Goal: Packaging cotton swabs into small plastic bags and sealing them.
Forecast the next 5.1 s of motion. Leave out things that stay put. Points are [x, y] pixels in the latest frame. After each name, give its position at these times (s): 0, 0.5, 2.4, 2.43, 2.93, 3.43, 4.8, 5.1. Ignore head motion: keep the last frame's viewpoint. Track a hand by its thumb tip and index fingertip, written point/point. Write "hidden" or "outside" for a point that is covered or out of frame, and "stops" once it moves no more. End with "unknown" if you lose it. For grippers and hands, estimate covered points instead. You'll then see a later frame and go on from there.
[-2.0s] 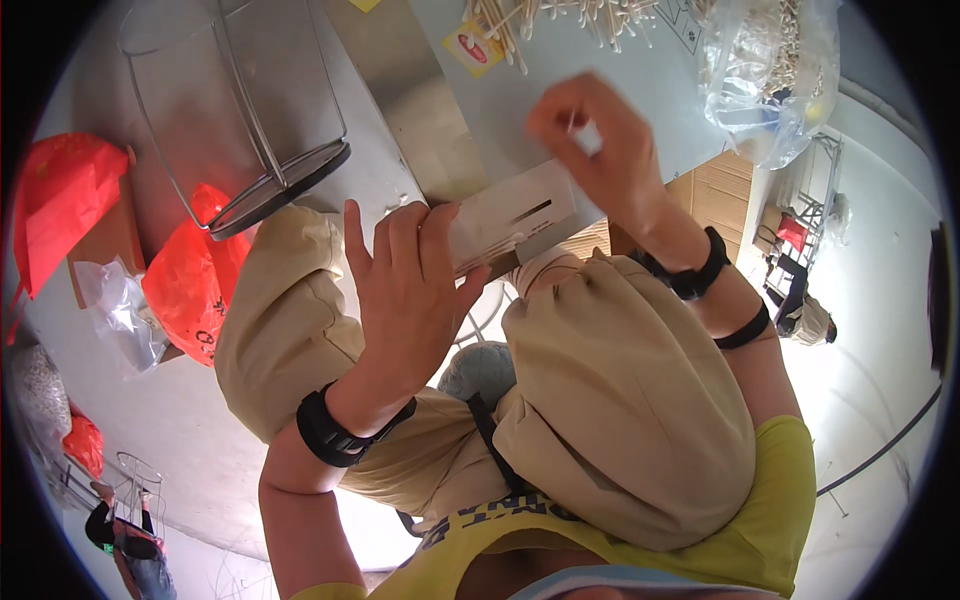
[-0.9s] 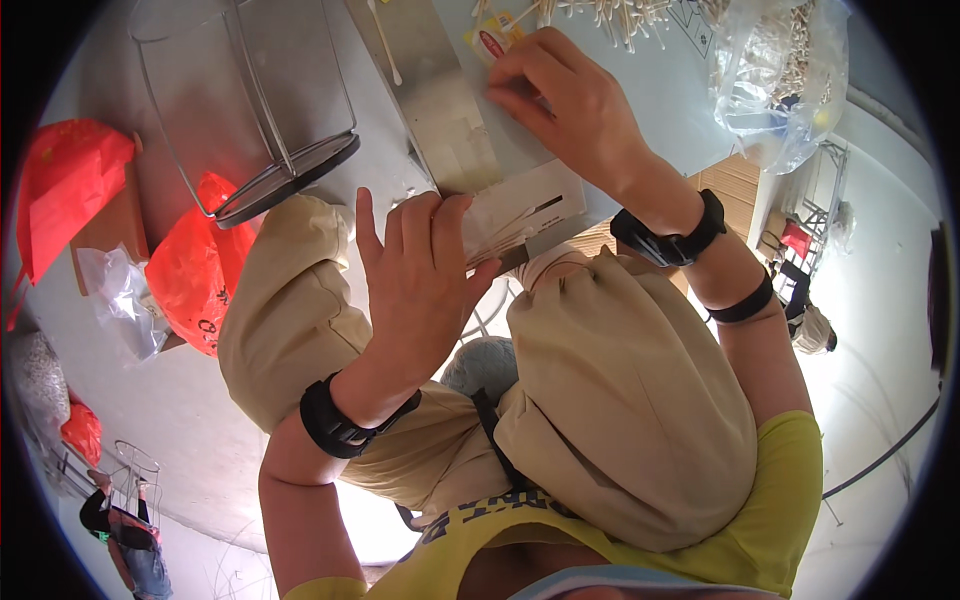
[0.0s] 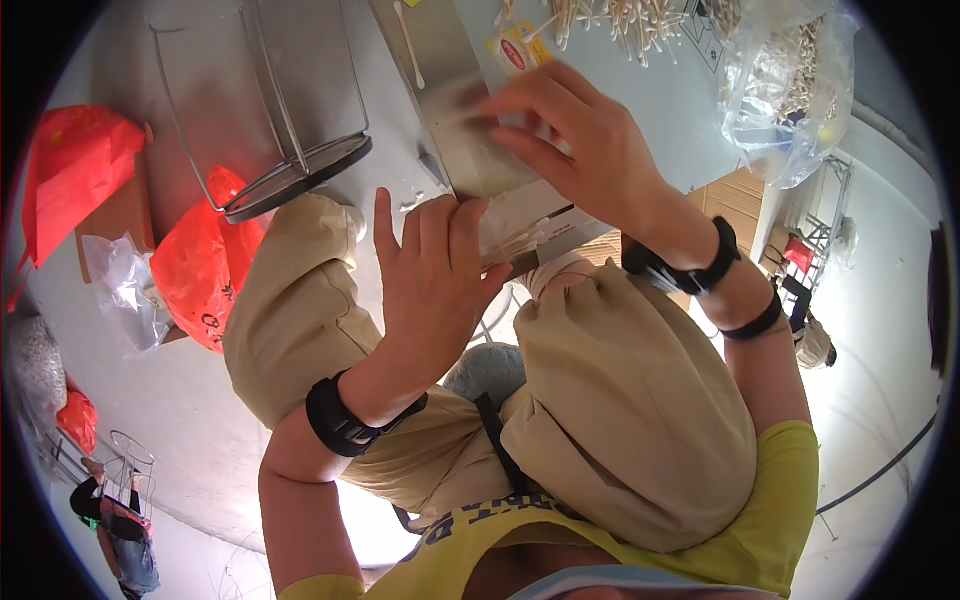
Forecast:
wooden cotton swab: [410, 45] [465, 124] hidden hidden hidden hidden hidden hidden
wooden cotton swab: hidden hidden [527, 26] [530, 25] [624, 182] [472, 189] hidden hidden
wooden cotton swab: hidden hidden hidden hidden hidden hidden [546, 34] [507, 191]
left hand: [494, 269]/[480, 202] [497, 268]/[481, 202] [495, 249]/[473, 205] [496, 249]/[474, 205] [489, 267]/[476, 203] [493, 267]/[479, 201] unknown
right hand: [504, 137]/[498, 117] [500, 132]/[483, 125] [561, 75]/[570, 65] [556, 66]/[566, 56] [610, 173]/[614, 163] [526, 210]/[525, 192] [558, 44]/[555, 28] [560, 178]/[545, 166]

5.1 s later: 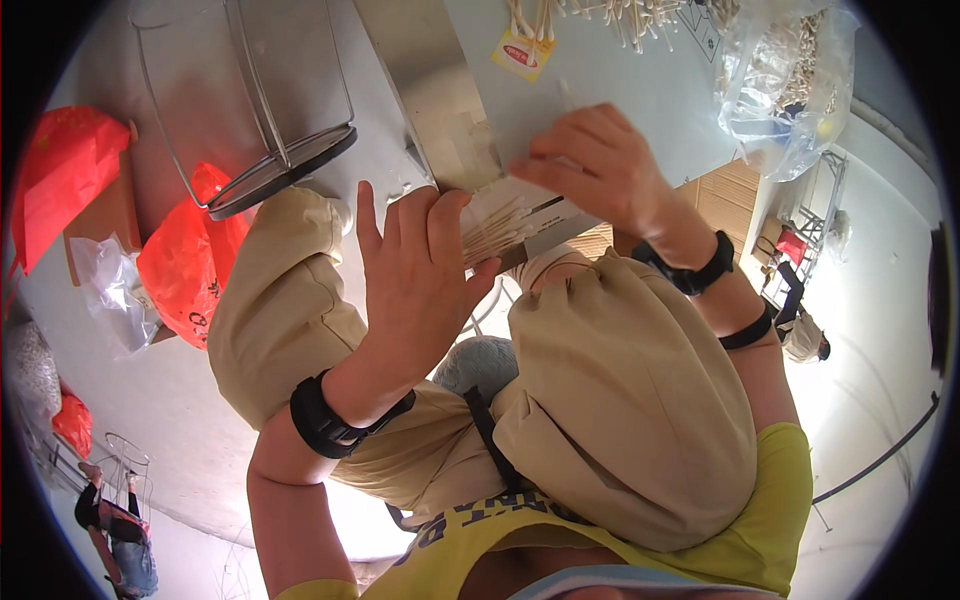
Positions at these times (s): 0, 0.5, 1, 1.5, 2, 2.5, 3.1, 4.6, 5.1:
wooden cotton swab: [492, 183] [508, 196] hidden hidden hidden hidden hidden hidden hidden
left hand: [479, 263]/[464, 196] [478, 263]/[464, 195] [476, 264]/[464, 195] [480, 262]/[464, 194] [479, 229]/[460, 191] [480, 230]/[459, 191] [479, 232]/[459, 195] [478, 264]/[458, 197] [478, 263]/[458, 197]
right hand: [547, 169]/[531, 157] [556, 181]/[559, 173] [555, 194]/[549, 186] [566, 177]/[585, 157] [584, 171]/[590, 166] [545, 197]/[545, 185] [573, 68]/[582, 56] [567, 185]/[563, 174] [579, 97]/[613, 74]

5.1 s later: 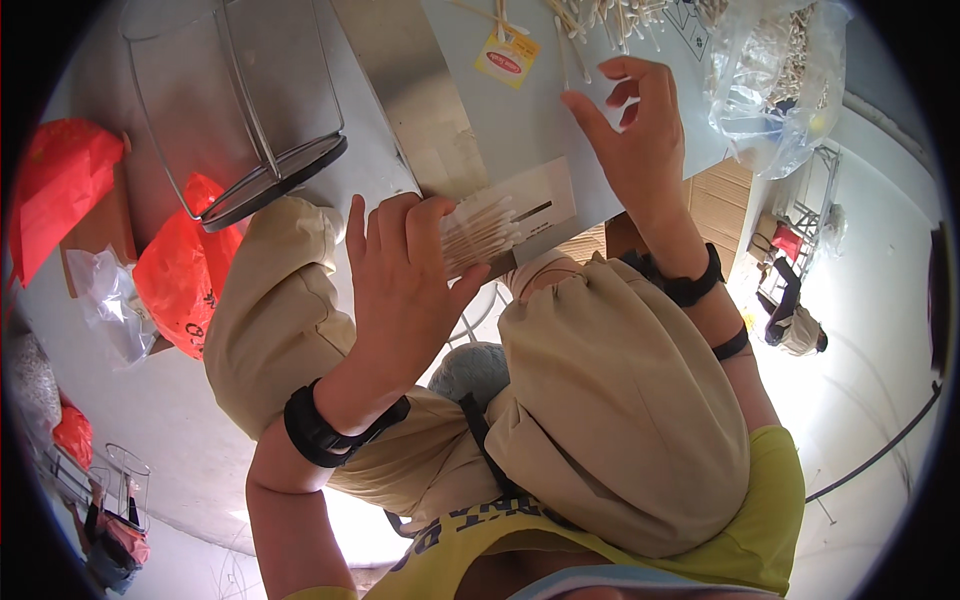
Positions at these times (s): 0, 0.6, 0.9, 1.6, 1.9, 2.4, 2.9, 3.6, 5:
small clear plastic bag: [480, 225] [482, 223] [480, 223] [482, 225] [479, 225] [482, 227] [473, 230] [467, 228] [470, 194]
wooden cotton swab: [564, 54] [588, 171] [508, 201] hidden hidden hidden hidden hidden hidden
right hand: [568, 101]/[602, 77] [579, 176]/[589, 168] [552, 194]/[560, 185] [567, 182]/[572, 176] [534, 205]/[539, 196] [550, 205]/[555, 189] [578, 180]/[582, 171] [552, 218]/[532, 163] [494, 56]/[523, 36]

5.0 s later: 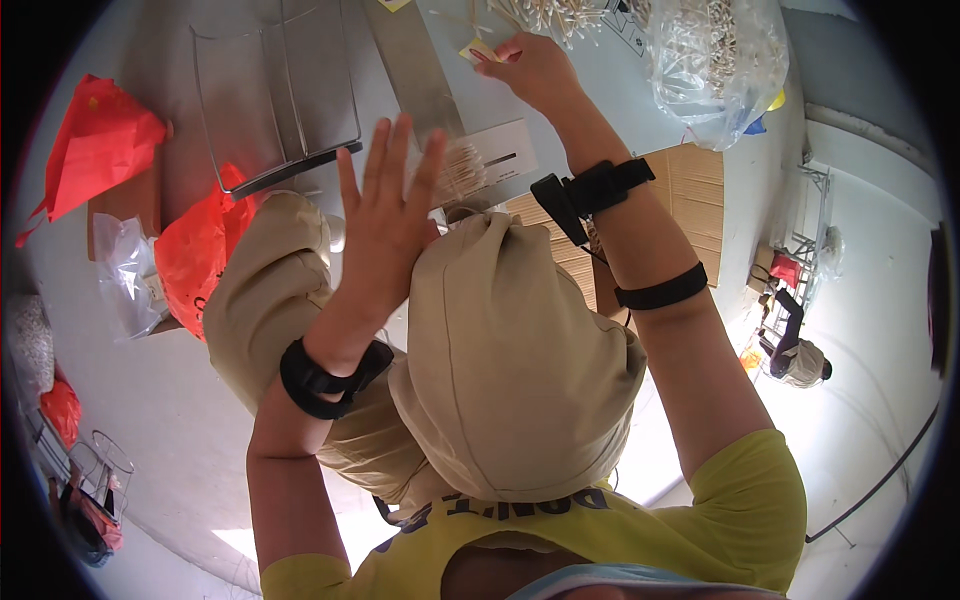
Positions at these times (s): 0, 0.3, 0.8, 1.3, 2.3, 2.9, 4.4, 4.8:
yellow paper label with red logo: [480, 51] [422, 21] [430, 17] [448, 84] [497, 156] [485, 137] [485, 160] [476, 167]
left hand: [428, 209]/[440, 134] [393, 116]/[372, 63] [427, 47]/[368, 40] [448, 89]/[455, 72] [428, 187]/[404, 161] [433, 188]/[413, 176] [437, 196]/[417, 177] [436, 195]/[416, 179]
right hand: [478, 72]/[501, 57] [506, 68]/[514, 59] [430, 30]/[451, 15] [479, 82]/[463, 73] [521, 153]/[523, 152] [511, 135]/[500, 137] [509, 157]/[515, 159] [500, 169]/[509, 170]

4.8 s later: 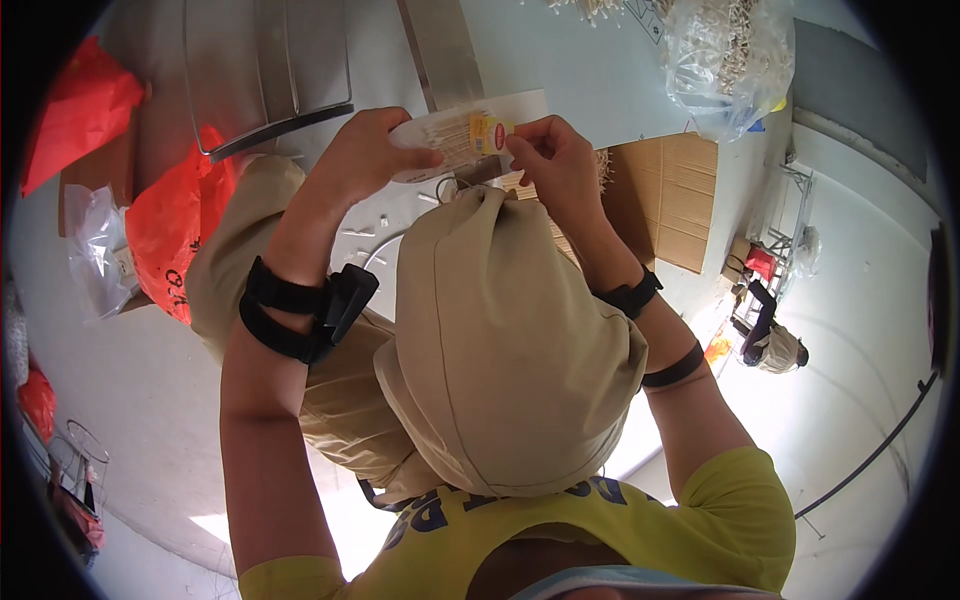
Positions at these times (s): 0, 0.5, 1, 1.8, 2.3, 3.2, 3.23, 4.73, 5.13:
small clear plastic bag: [456, 138] [449, 139] [445, 140] [445, 142] [441, 148] [434, 148] [434, 149] hidden hidden
yellow paper label with red logo: [489, 133] [472, 134] [464, 134] [458, 138] [459, 141] [454, 141] [452, 142] hidden hidden
left hand: [439, 161]/[415, 144] [435, 154]/[414, 145] [424, 143]/[408, 144] [399, 152]/[411, 150] [404, 163]/[414, 157] [394, 137]/[404, 149] [393, 137]/[403, 149] [486, 192]/[478, 115] [503, 184]/[478, 95]
right hand: [508, 139]/[515, 141] [496, 133]/[502, 132] [487, 131]/[494, 133] [531, 107]/[497, 60] [517, 123]/[483, 71] [499, 127]/[473, 73] [493, 130]/[471, 72] [582, 29]/[581, 17] [534, 30]/[543, 13]

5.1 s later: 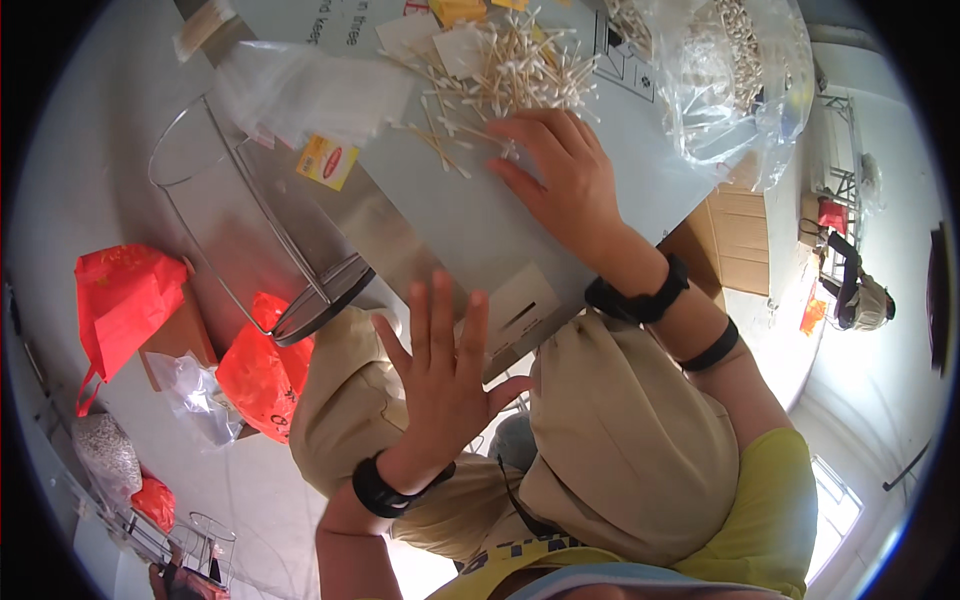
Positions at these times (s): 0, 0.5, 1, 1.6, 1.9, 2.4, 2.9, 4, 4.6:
pair of wooden cotton swabs: [483, 135] [488, 225] [501, 220] [500, 217] [502, 218] [505, 219] [504, 219] [505, 220] [496, 219]
wooden cotton swab: hidden [434, 164] [434, 164] [434, 164] [440, 161] [483, 210] [490, 208] [501, 212] [491, 212]
wooden cotton swab: hidden [433, 156] [433, 156] [433, 156] [433, 156] [433, 156] [433, 156] [475, 180] [489, 205]
left hand: [521, 358]/[468, 285] [452, 236]/[456, 191] [491, 287]/[492, 223] [524, 302]/[482, 229] stops
right hand: [503, 159]/[502, 137] [529, 228]/[524, 216] [523, 231]/[519, 215] [522, 210]/[531, 195] [462, 178]/[473, 154] [517, 205]/[523, 197] [517, 199]/[521, 189] [512, 184]/[510, 173] [513, 264]/[496, 192]

